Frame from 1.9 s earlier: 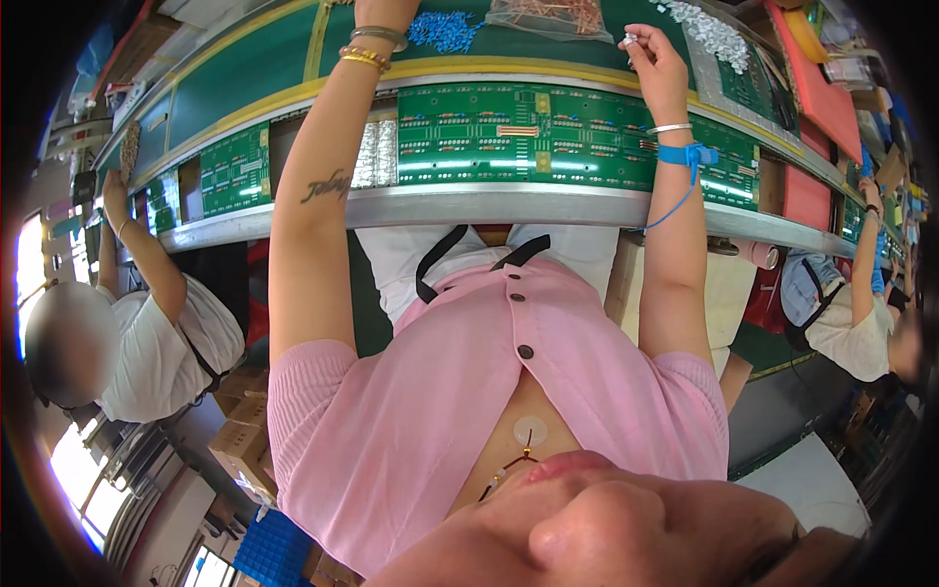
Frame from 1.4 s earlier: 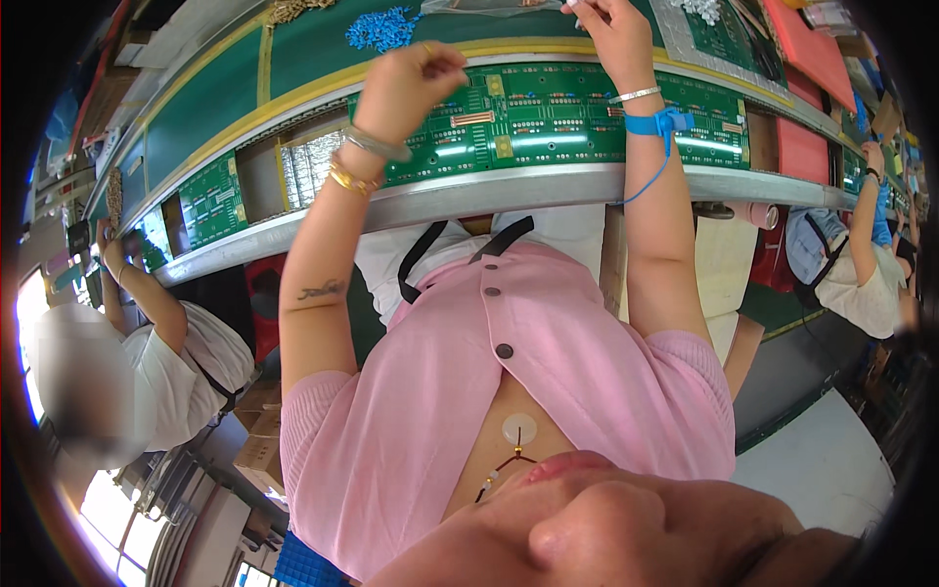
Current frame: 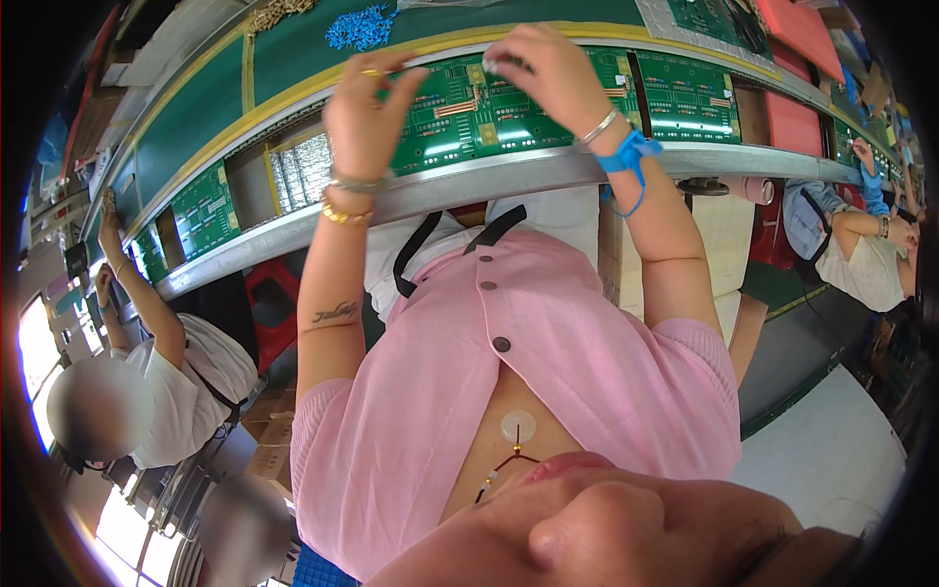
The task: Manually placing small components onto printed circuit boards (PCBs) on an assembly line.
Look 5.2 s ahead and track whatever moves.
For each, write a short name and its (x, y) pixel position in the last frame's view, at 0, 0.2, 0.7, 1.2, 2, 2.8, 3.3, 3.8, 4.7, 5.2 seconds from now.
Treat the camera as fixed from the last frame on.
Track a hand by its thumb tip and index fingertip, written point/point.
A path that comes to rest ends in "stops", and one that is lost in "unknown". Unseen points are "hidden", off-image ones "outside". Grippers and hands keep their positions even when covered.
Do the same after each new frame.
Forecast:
green circuit board: (420, 116) (420, 116) (420, 116) (507, 95) (700, 99) stops
green circuit board: (204, 211) (204, 211) (204, 211) (204, 211) (204, 211) (217, 202) (314, 160) (374, 137) stops
small white component: (489, 63) (475, 89) (517, 83) (559, 80) hidden hidden hidden hidden hidden hidden
copper wire jumper: hidden hidden hidden hidden hidden hidden outside (456, 53) hidden hidden
left hand: (426, 79)/(414, 61) (336, 99)/(331, 96) (344, 134)/(334, 148) (367, 133)/(371, 111) outside (221, 211)/(201, 212) (342, 181)/(313, 152) (355, 40)/(348, 35) (286, 155)/(291, 143) (289, 140)/(293, 130)
right hand: (498, 66)/(497, 56) (482, 91)/(477, 82) (446, 141)/(431, 129) (427, 201)/(410, 171) (582, 87)/(577, 64) outside outside (464, 51)/(464, 44) (413, 140)/(407, 131) (429, 128)/(409, 112)

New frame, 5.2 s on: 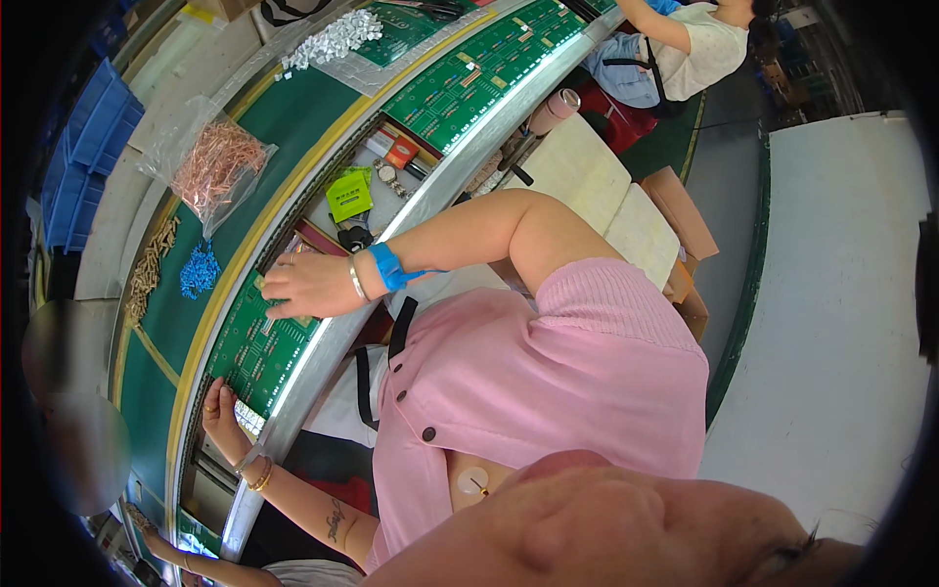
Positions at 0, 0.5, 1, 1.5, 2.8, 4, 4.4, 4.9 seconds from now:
copper wire jumper: hidden hidden hidden (234, 213) (259, 250) (289, 289) stops
left hand: (223, 389)/(220, 380) (247, 359)/(245, 354) (256, 341)/(251, 339) (269, 289)/(266, 289) (233, 290)/(230, 291) (222, 301)/(216, 297) (243, 329)/(241, 326) (243, 328)/(240, 324)
right hand: (295, 309)/(274, 310) (272, 196)/(274, 193) (228, 196)/(231, 187) (247, 204)/(248, 196) (273, 241)/(265, 241) (248, 222)/(243, 221) (208, 210)/(208, 204) (204, 197)/(206, 189)

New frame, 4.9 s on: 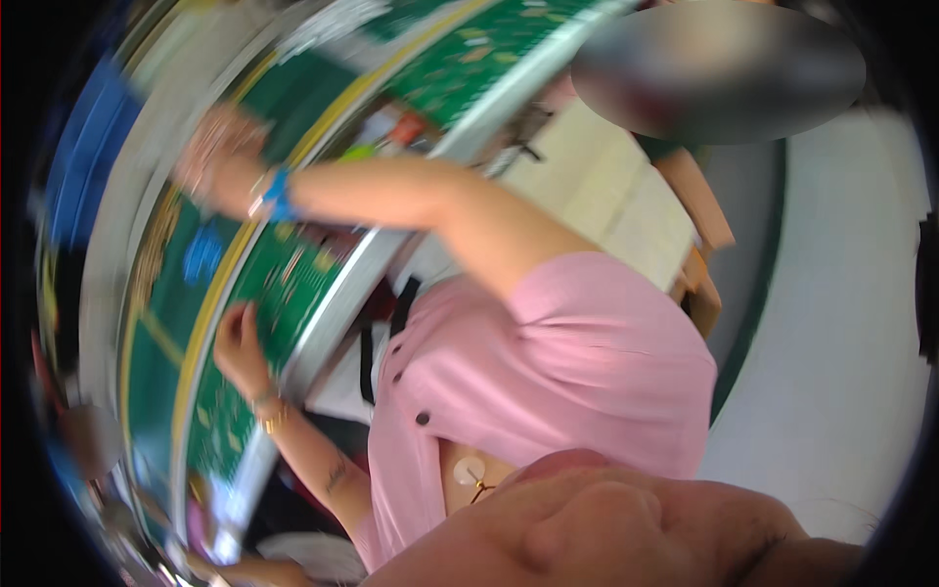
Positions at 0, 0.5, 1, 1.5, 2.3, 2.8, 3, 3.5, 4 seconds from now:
copper wire jumper: hidden hidden (224, 215) (275, 242) (291, 265) stops
left hand: (249, 302)/(245, 297) (260, 290)/(257, 288) (259, 291)/(257, 288) (262, 290)/(258, 287) (202, 274)/(200, 273) (216, 284)/(212, 279) (238, 309)/(233, 306) (248, 319)/(246, 317) (180, 272)/(173, 271)
right hand: (213, 170)/(214, 162) (244, 164)/(239, 166) (244, 199)/(239, 192) (297, 226)/(291, 219) (309, 253)/(303, 251) (315, 246)/(304, 251) (335, 228)/(307, 245) stops

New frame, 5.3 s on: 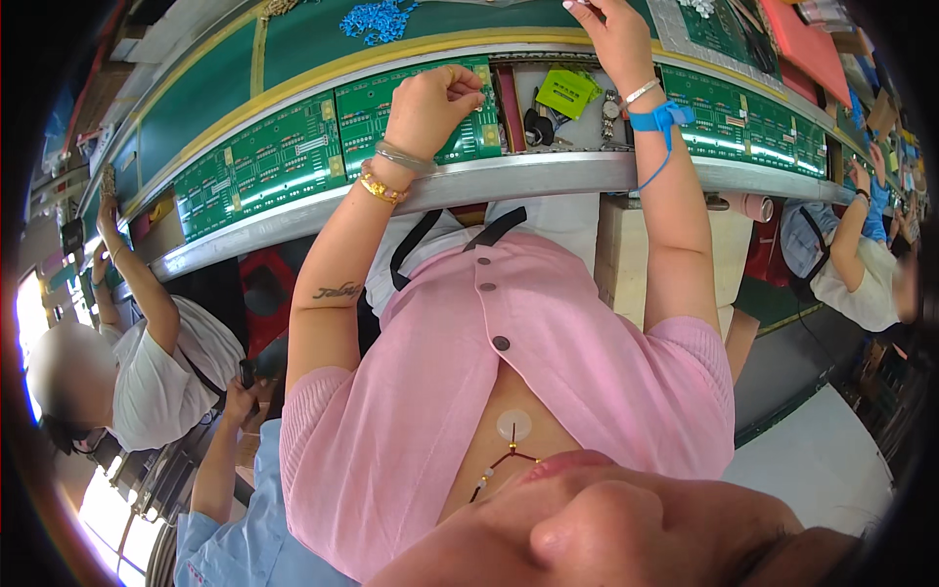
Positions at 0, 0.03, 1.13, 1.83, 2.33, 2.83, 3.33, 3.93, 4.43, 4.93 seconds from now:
green circuit board: (420, 113) (420, 113) (420, 113) (420, 113) (450, 113) (588, 99) (634, 106) stops
green circuit board: (285, 153) (285, 153) (285, 153) (285, 153) (285, 153) (285, 153) (290, 152) (409, 120) stops
small white component: (569, 4) (569, 5) (483, 91) (489, 87) (564, 86) (642, 93) hidden hidden hidden hidden
copper wire jumper: hidden hidden hidden hidden hidden hidden hidden outside (446, 112) (449, 112)
left hand: (480, 99)/(476, 87) (481, 99)/(476, 87) (403, 133)/(400, 117) (404, 203)/(376, 159) (439, 210)/(417, 159) (465, 202)/(458, 162) (302, 183)/(271, 166) (375, 50)/(370, 43) (380, 44)/(376, 38) (358, 31)/(356, 22)
right hand: (575, 2)/outside (576, 3)/outside (491, 93)/(491, 84) (495, 90)/(493, 81) (448, 131)/(424, 107) (482, 149)/(478, 111) (534, 87)/(531, 73) (498, 4)/(504, 1) (475, 116)/(464, 108) (501, 133)/(468, 116)

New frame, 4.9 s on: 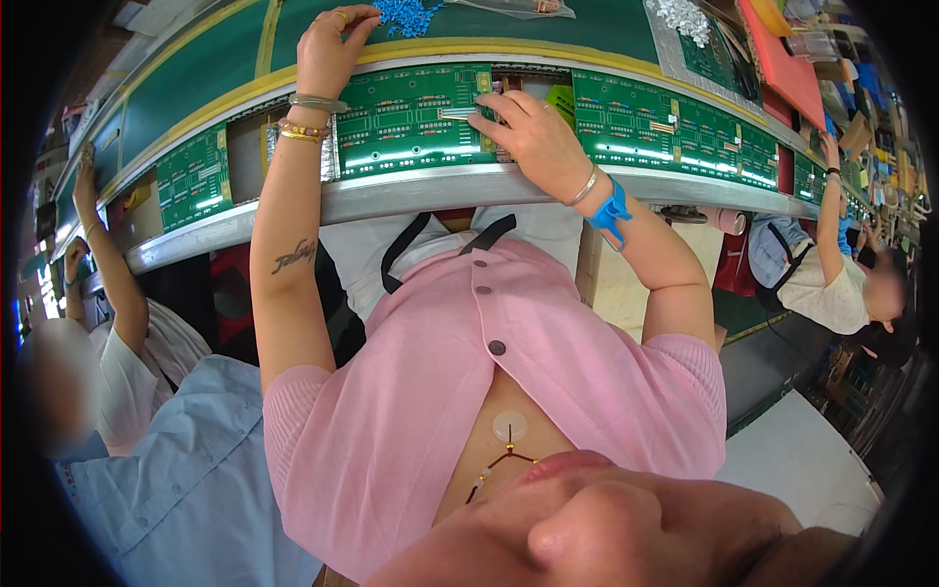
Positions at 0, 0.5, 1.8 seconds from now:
left hand: (372, 23)/(371, 13) (410, 77)/(409, 69) (431, 91)/(429, 88)
right hand: (505, 139)/(475, 119) (530, 20)/(537, 18) (522, 18)/(526, 13)

